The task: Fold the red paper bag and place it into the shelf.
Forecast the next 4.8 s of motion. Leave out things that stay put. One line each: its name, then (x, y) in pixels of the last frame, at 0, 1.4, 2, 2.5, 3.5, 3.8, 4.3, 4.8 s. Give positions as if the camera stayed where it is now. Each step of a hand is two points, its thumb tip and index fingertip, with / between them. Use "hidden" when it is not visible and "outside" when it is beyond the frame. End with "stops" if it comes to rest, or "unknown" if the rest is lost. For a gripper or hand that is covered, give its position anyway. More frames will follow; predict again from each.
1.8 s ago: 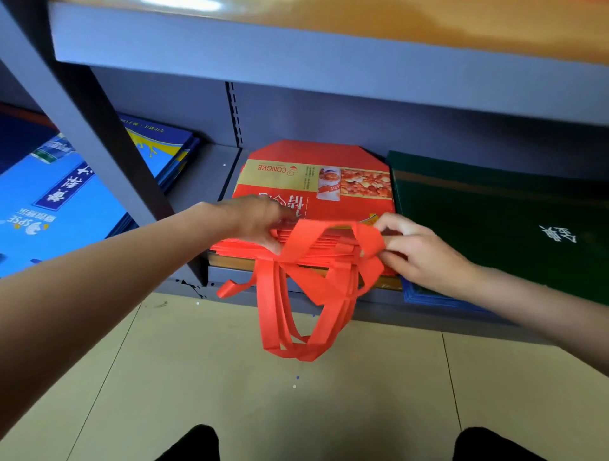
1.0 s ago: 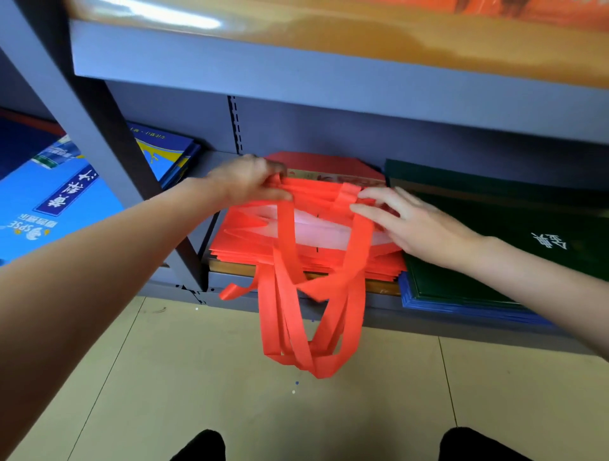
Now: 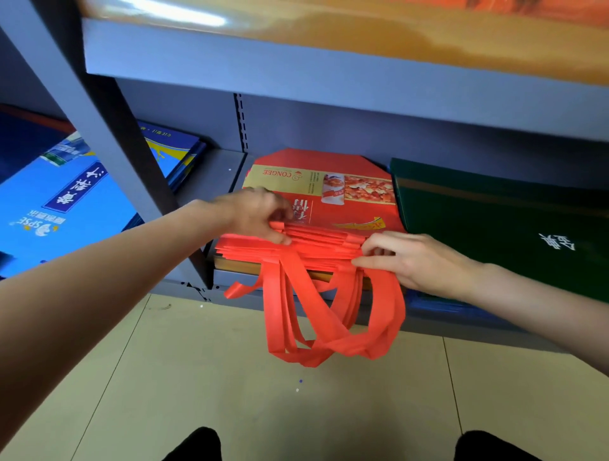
left hand: (289, 240)/(289, 218) (276, 196)/(323, 191) (309, 249)/(307, 223) (289, 237)/(286, 222) (276, 266)/(299, 226) (281, 234)/(295, 207) (289, 215)/(290, 187) (284, 265)/(295, 212)
right hand: (381, 260)/(356, 260) (360, 244)/(346, 225) (344, 259)/(329, 232) (352, 224)/(343, 203) (354, 276)/(340, 233) (364, 247)/(352, 219) (357, 250)/(353, 202) (357, 240)/(351, 217)

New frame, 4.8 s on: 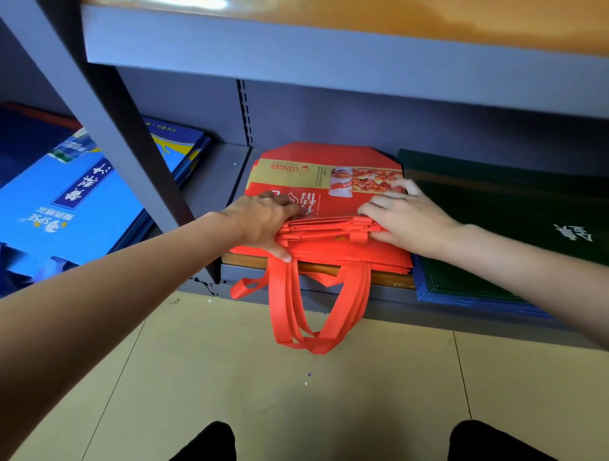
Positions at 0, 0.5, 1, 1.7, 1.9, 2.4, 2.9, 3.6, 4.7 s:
stack of red gift bags: (324, 205) (321, 204) (325, 199) (333, 202) (331, 190) (326, 200) stops
left hand: (291, 259)/(302, 205) (293, 203)/(305, 176) (287, 203)/(327, 195) (288, 182)/(297, 176) (295, 164)/(319, 155) (289, 191)/(315, 189) (292, 264)/(332, 236) (289, 207)/(342, 202) (305, 230)/(332, 197)
right hand: (365, 233)/(358, 210) (366, 238)/(354, 188) (372, 290)/(339, 261) (368, 223)/(379, 222) (355, 236)/(363, 210) (352, 265)/(341, 252) (356, 260)/(354, 229) (366, 210)/(356, 180) (393, 197)/(355, 174)

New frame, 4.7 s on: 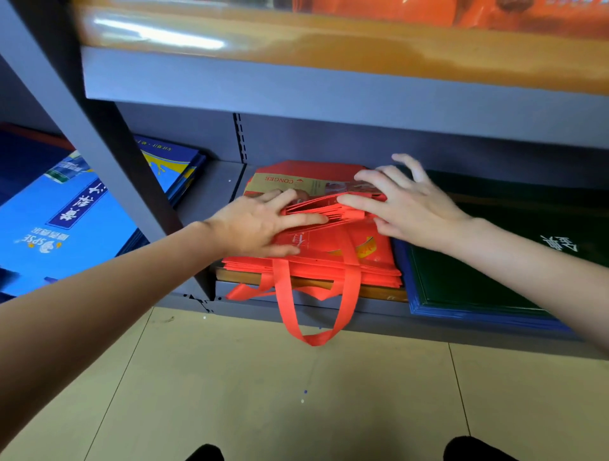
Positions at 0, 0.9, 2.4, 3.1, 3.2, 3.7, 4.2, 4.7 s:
left hand: (298, 246)/(324, 213) (268, 190)/(323, 176) (283, 249)/(322, 237) (291, 270)/(324, 249) (293, 266)/(324, 251) (260, 266)/(318, 255) (299, 266)/(328, 242) (306, 242)/(334, 221)
right hand: (383, 212)/(345, 191) (343, 240)/(353, 225) (355, 257)/(345, 243) (379, 308)/(357, 275) (374, 299)/(356, 277) (342, 284)/(337, 229) (340, 271)/(334, 229) (339, 255)/(334, 220)

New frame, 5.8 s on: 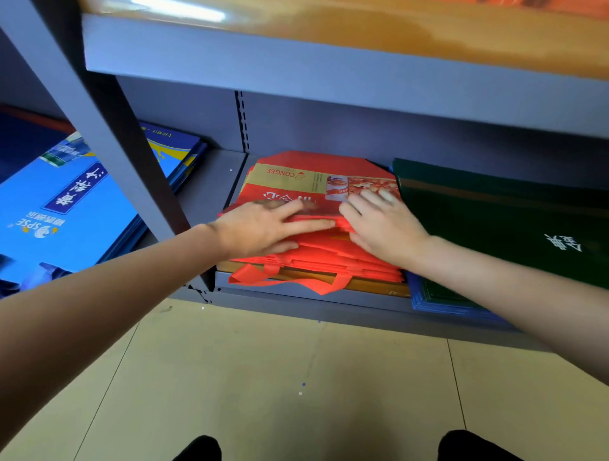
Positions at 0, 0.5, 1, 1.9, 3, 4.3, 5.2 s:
stack of red gift bags: (320, 212) (320, 210) (320, 205) (317, 212) (322, 162) (328, 166) (335, 163)
left hand: (300, 243)/(328, 222) (300, 269)/(331, 226) (294, 231)/(311, 192) (296, 237)/(326, 206) (292, 150)/(292, 97) (300, 171)/(298, 121) (273, 161)/(290, 101)
right hand: (360, 231)/(353, 213) (338, 283)/(335, 230) (351, 234)/(346, 195) (352, 271)/(332, 207) (348, 250)/(320, 214) (386, 178)/(376, 166) (356, 205)/(359, 205)

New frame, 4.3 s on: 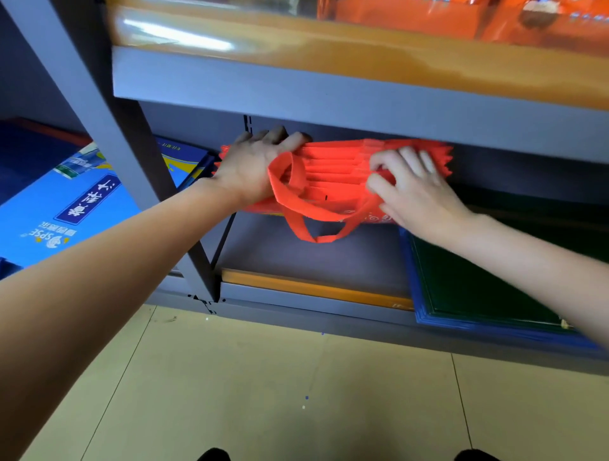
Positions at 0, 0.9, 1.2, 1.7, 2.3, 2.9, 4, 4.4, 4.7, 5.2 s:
stack of red gift bags: (333, 181) (340, 179) (346, 172) (342, 182) (331, 187) (332, 200) (326, 225) stops
left hand: (306, 185)/(304, 138) (280, 175)/(297, 119) (276, 155)/(287, 110) (277, 172)/(317, 155) (292, 217)/(307, 139) (289, 221)/(317, 164) (283, 287)/(301, 228) (287, 259)/(292, 229) (279, 275)/(295, 230) (284, 257)/(293, 225)
right hand: (389, 194)/(380, 181) (361, 220)/(364, 220) (350, 250)/(339, 230) (361, 214)/(346, 148) (356, 221)/(328, 160) (371, 231)/(358, 155) (341, 275)/(338, 238) (340, 272)/(335, 239) (339, 282)/(326, 239) (342, 246)/(340, 223)

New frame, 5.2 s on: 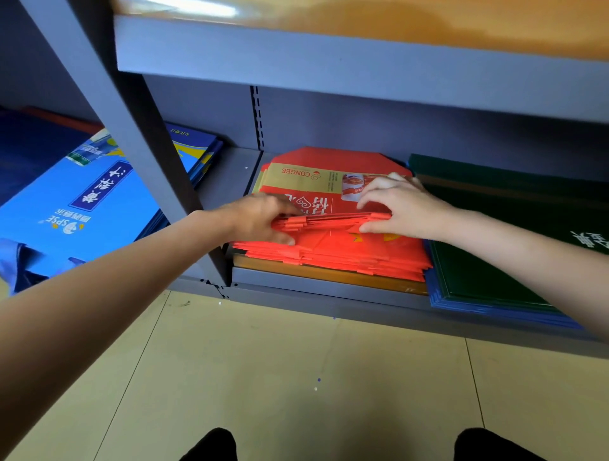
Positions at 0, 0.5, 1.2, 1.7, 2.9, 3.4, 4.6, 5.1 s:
left hand: (295, 241)/(303, 209) (290, 241)/(294, 215) (296, 219)/(299, 202) (300, 217)/(294, 199) (296, 250)/(307, 219) (308, 261)/(308, 207) (274, 269)/(282, 200) (263, 255)/(277, 197)
right hand: (354, 230)/(352, 206) (329, 246)/(322, 211) (310, 225)/(314, 205) (313, 206)/(320, 200) (366, 277)/(351, 230) (353, 259)/(341, 227) (377, 278)/(369, 214) (388, 282)/(378, 218)

